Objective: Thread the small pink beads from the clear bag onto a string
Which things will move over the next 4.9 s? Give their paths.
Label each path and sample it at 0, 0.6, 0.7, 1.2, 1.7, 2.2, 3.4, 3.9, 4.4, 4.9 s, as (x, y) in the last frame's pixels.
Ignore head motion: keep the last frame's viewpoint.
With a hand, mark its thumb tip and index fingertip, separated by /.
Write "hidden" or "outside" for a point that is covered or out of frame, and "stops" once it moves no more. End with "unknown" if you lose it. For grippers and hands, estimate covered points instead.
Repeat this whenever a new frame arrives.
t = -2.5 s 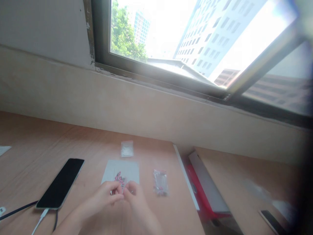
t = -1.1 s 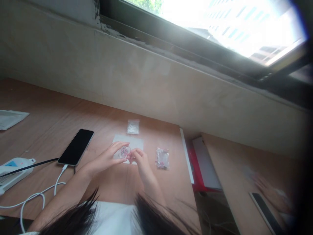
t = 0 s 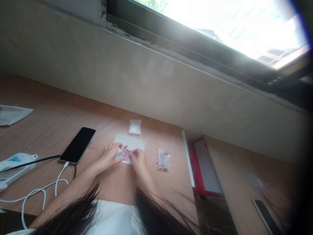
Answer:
small clear plastic bag: (120, 153) (119, 153) (120, 153) (119, 153) (119, 153) (118, 153) (118, 154) (123, 153) (128, 154) (130, 154)
left hand: (122, 157)/(122, 148) (122, 158)/(123, 148) (123, 158)/(123, 148) (122, 157)/(122, 147) (122, 157)/(122, 148) (121, 157)/(121, 148) (122, 159)/(122, 149) (125, 157)/(127, 146) (126, 149)/(126, 149) (128, 150)/(129, 151)
right hand: (133, 154)/(133, 153) (132, 151)/(131, 152) (130, 150)/(129, 151) (134, 151)/(132, 151) (130, 150)/(129, 149) (131, 152)/(130, 152) (133, 154)/(132, 154) (125, 155)/(124, 154) (135, 152)/(135, 151) (139, 153)/(138, 153)

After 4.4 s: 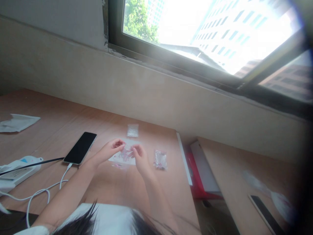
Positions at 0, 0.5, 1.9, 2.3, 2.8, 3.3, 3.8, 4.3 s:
small clear plastic bag: (127, 151) (129, 151) (128, 158) (160, 160) (164, 161) (161, 160) stops
small clear plastic bag: hidden hidden hidden hidden hidden (134, 128) (128, 148) (127, 154)
left hand: (125, 145)/(125, 146) (127, 145)/(128, 147) (128, 150)/(129, 153) (114, 152)/(114, 156) (116, 153)/(115, 157) (115, 153)/(116, 157) (123, 149)/(122, 154) (127, 155)/(126, 159)
right hand: (133, 148)/(133, 148) (137, 149)/(136, 150) (135, 159)/(134, 160) (166, 160)/(165, 160) (156, 151)/(157, 148) (141, 134)/(137, 133) (136, 149)/(135, 151) (129, 155)/(127, 160)

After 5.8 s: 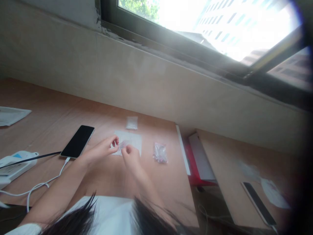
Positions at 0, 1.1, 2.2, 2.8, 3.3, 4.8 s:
small clear plastic bag: (122, 144) (116, 146) (116, 141) stops
left hand: (118, 146)/(118, 144) (119, 151)/(121, 138) (120, 143)/(119, 137) stops
right hand: (124, 149)/(125, 155) (120, 142)/(122, 148) (124, 137)/(125, 137) (125, 140)/(126, 140) (126, 140)/(126, 138) (125, 142)/(125, 143)

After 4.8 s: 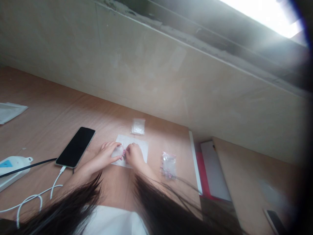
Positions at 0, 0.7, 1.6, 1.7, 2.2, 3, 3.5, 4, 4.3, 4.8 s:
small clear plastic bag: (117, 151) (117, 151) (117, 151) (118, 150) (125, 160) (125, 160) (126, 163) (123, 166) (124, 164) (128, 168)
left hand: (122, 155)/(121, 146) (120, 155)/(120, 145) (121, 155)/(121, 145) (121, 155)/(122, 144) (122, 155)/(123, 147) (117, 164)/(118, 158) (117, 168)/(118, 167) (120, 167)/(122, 167) (123, 167)/(124, 165) (126, 169)/(126, 168)
right hand: (128, 151)/(128, 152) (126, 151)/(126, 151) (126, 147)/(126, 149) (123, 149)/(123, 149) (134, 156)/(131, 156) (134, 163)/(135, 161) (136, 162)/(135, 162) (128, 164)/(128, 165) (128, 169)/(126, 168) (135, 168)/(135, 168)

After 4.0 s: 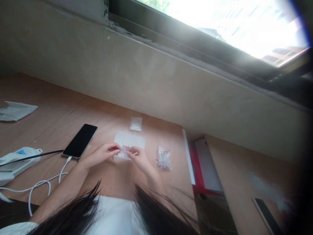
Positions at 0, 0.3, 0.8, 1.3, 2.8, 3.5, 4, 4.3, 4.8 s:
small clear plastic bag: (123, 153) (124, 151) (127, 154) (126, 155) (165, 157) stops
small clear plastic bag: hidden hidden hidden hidden hidden hidden (137, 124) (137, 124) (130, 142)
left hand: (121, 151)/(122, 153) (123, 151)/(124, 151) (126, 151)/(126, 152) (125, 151)/(125, 154) (116, 147)/(115, 147) (112, 149)/(113, 148) (113, 149)/(114, 148) (113, 148)/(113, 149) (121, 141)/(122, 143)
right hand: (128, 152)/(127, 153) (128, 154)/(125, 154) (133, 153)/(134, 154) (132, 153)/(132, 154) (172, 158)/(171, 159) (150, 137)/(152, 133) (137, 130)/(136, 128) (141, 129)/(138, 130) (141, 141)/(138, 143)

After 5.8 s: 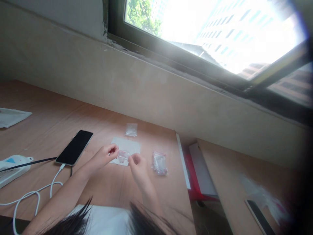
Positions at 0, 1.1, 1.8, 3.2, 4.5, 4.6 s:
small clear plastic bag: (124, 156) (104, 149) (108, 151) (112, 153) stops
left hand: (121, 151)/(118, 156) (108, 153)/(108, 144) (114, 155)/(113, 146) (117, 157)/(117, 150) stops
right hand: (130, 157)/(129, 163) (113, 155)/(112, 155) (120, 149)/(121, 147) (128, 156)/(127, 156) (127, 156)/(126, 157) (125, 153)/(124, 154)

